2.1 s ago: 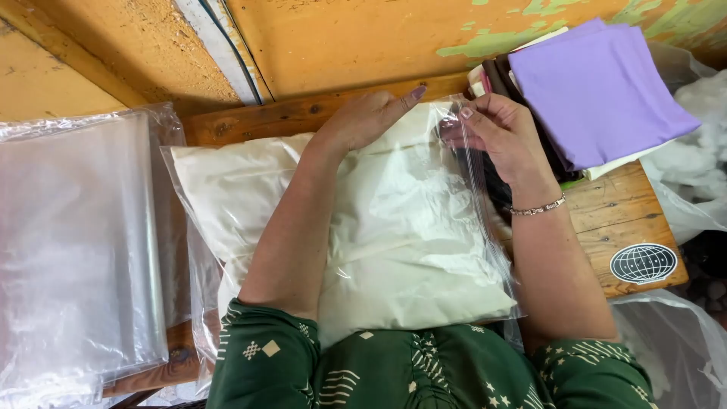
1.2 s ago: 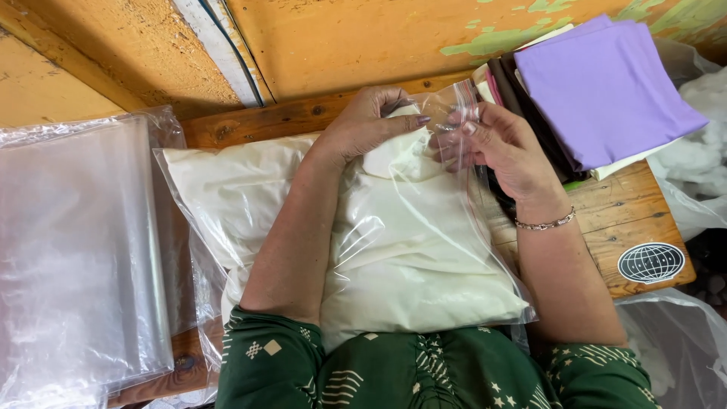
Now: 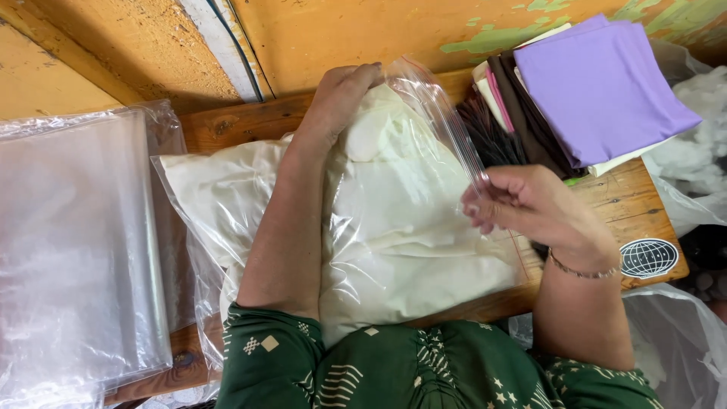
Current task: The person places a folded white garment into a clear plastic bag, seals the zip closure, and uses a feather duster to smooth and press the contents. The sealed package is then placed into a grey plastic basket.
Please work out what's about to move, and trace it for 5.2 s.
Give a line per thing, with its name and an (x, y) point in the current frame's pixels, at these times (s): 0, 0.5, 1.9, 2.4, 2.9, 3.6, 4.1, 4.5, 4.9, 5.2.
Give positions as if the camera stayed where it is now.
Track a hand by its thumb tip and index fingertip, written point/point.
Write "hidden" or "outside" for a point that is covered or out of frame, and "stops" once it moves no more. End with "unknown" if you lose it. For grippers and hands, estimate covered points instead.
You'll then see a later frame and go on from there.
left hand: (381, 70)/(371, 94) (398, 74)/(395, 86) (397, 133)/(347, 81) (435, 205)/(416, 138) (432, 209)/(418, 143) (393, 180)/(369, 135) (461, 118)/(412, 130) (431, 119)/(393, 133) (421, 117)/(393, 122) (379, 104)/(365, 116)
right hand: (473, 210)/(468, 213) (529, 293)/(522, 295) (482, 320)/(497, 325) (507, 133)/(497, 145) (469, 100)/(470, 103) (480, 108)/(484, 110) (513, 109)/(513, 114) (503, 107)/(500, 108) (488, 109)/(485, 114) (500, 107)/(498, 110)

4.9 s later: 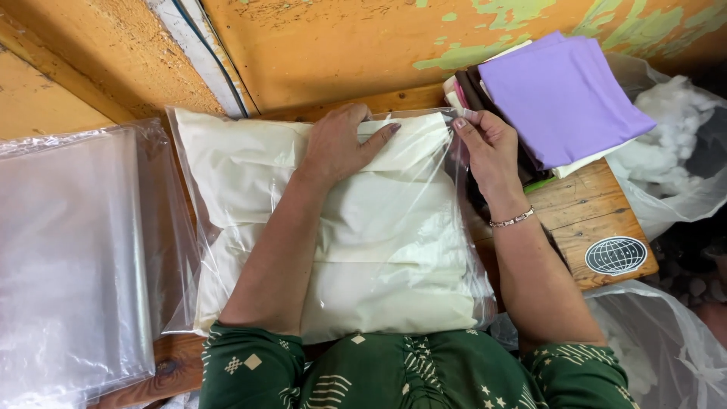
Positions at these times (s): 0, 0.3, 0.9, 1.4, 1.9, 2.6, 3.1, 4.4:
left hand: (393, 126)/(369, 132) (355, 116)/(343, 127) (349, 118)/(337, 124) (359, 123)/(344, 108) (433, 150)/(425, 113) (441, 162)/(439, 117) (430, 152)/(424, 108) (438, 162)/(424, 136)
right hand: (455, 118)/(453, 122) (466, 115)/(465, 118) (460, 119)/(459, 124) (452, 119)/(465, 137) (454, 162)/(460, 177) (450, 128)/(417, 120) (440, 147)/(423, 155) (457, 297)/(462, 306)

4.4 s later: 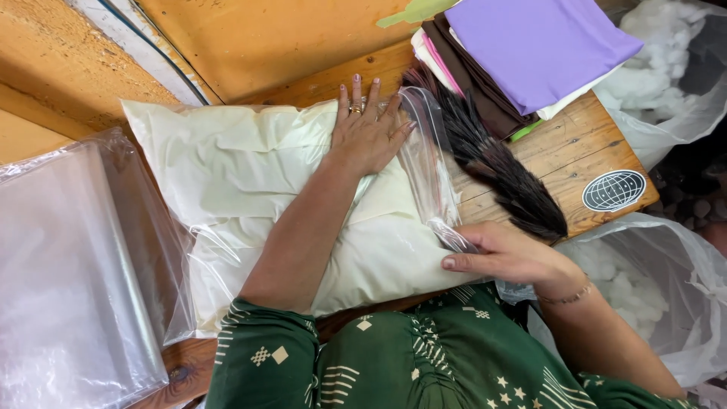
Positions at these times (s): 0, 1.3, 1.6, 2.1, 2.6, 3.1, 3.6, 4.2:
clear zip bag with white cushion: (301, 207) (298, 205) (296, 207) (296, 207) (304, 208) (287, 211) (282, 209) (273, 203)
left hand: (414, 124)/(398, 98) (411, 116)/(393, 85) (412, 117)/(391, 91) (418, 121)/(391, 93) (403, 103)/(369, 77) (334, 70)/(320, 77) (366, 72)/(362, 56) (356, 34)/(341, 62)
right hand: (453, 260)/(459, 267) (433, 272)/(429, 252) (422, 267)/(420, 267) (430, 274)/(423, 272) (465, 257)/(455, 249) (440, 247)/(438, 241) (436, 243)/(432, 240) (435, 252)/(428, 245)

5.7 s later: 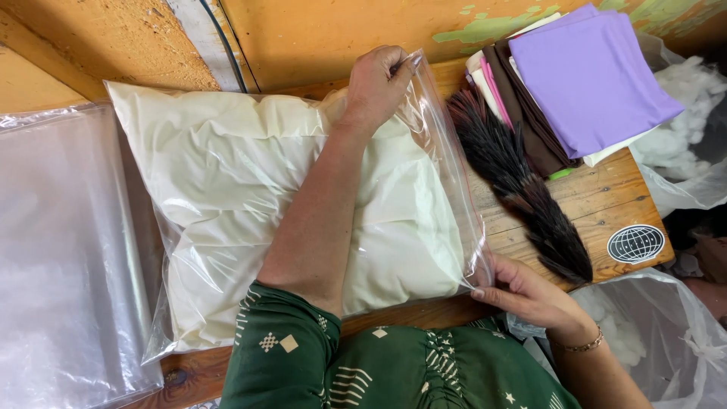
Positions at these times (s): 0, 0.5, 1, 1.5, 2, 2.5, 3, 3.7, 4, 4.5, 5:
right hand: (474, 291)/(489, 291) (475, 261)/(454, 206) (445, 261)/(424, 228) (438, 269)/(464, 282) (421, 288)/(441, 273) (412, 278)/(447, 269) (423, 276)/(442, 273) (456, 266)/(457, 259) (449, 250)/(444, 188) (463, 253)/(463, 235) (429, 93)/(430, 75)

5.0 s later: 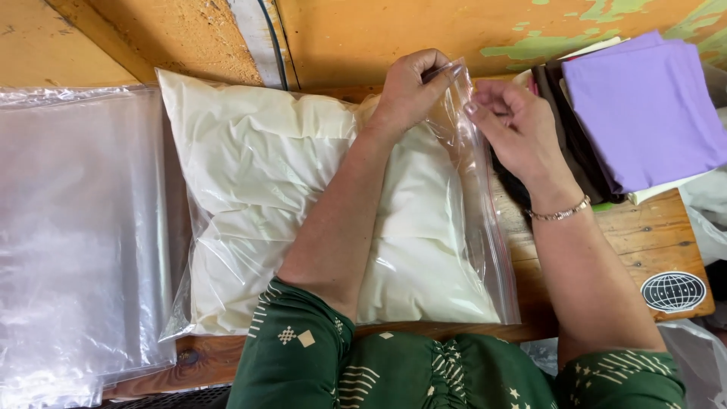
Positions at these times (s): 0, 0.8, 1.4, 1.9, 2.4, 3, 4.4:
left hand: (459, 67)/(448, 82) (463, 76)/(458, 81) (463, 68)/(455, 71) (466, 75)/(447, 78) (467, 84)/(454, 87) (462, 83)/(451, 81) (465, 105)/(455, 81)
right hand: (469, 109)/(472, 91) (461, 89)/(465, 86) (461, 94)/(463, 100) (458, 97)/(467, 107) (455, 105)/(457, 107) (457, 108)/(464, 120) (458, 119)/(457, 122)

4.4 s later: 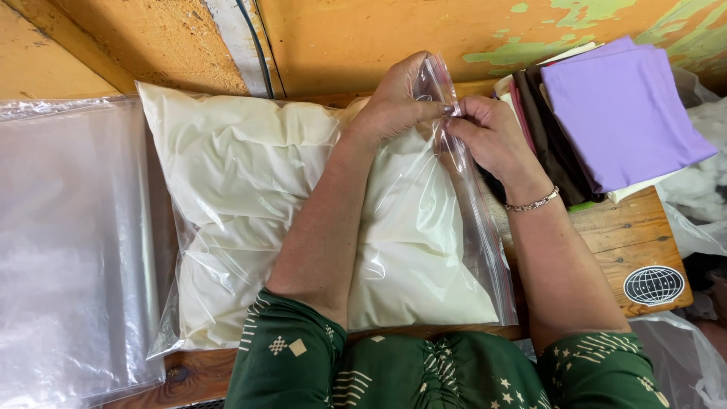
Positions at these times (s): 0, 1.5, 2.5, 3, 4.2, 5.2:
left hand: (452, 110)/(442, 87) (457, 103)/(438, 87) (446, 66)/(439, 74) (443, 72)/(435, 80) (450, 65)/(443, 73) (440, 68)/(432, 71)
right hand: (445, 123)/(445, 126) (490, 317)/(508, 331) (479, 153)/(482, 139) (439, 95)/(449, 97) (498, 275)/(500, 267) (462, 196)/(473, 204)

